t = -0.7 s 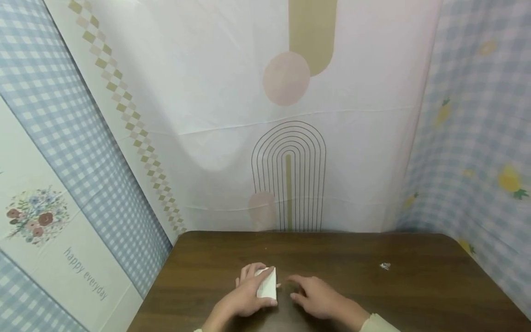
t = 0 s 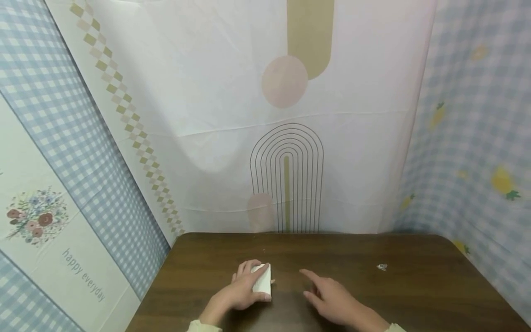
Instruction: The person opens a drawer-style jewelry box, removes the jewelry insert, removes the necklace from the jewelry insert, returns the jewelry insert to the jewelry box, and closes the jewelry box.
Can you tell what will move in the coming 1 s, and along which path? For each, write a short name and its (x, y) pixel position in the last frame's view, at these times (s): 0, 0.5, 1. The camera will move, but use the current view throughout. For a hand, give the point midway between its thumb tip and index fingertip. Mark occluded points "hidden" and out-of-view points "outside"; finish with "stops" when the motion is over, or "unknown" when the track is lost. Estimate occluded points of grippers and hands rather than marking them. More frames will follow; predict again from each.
small white drawer-style jewelry box: (260, 279) (251, 264) (250, 260)
left hand: (273, 278) (262, 261) (263, 262)
right hand: (302, 281) (307, 287) (308, 290)

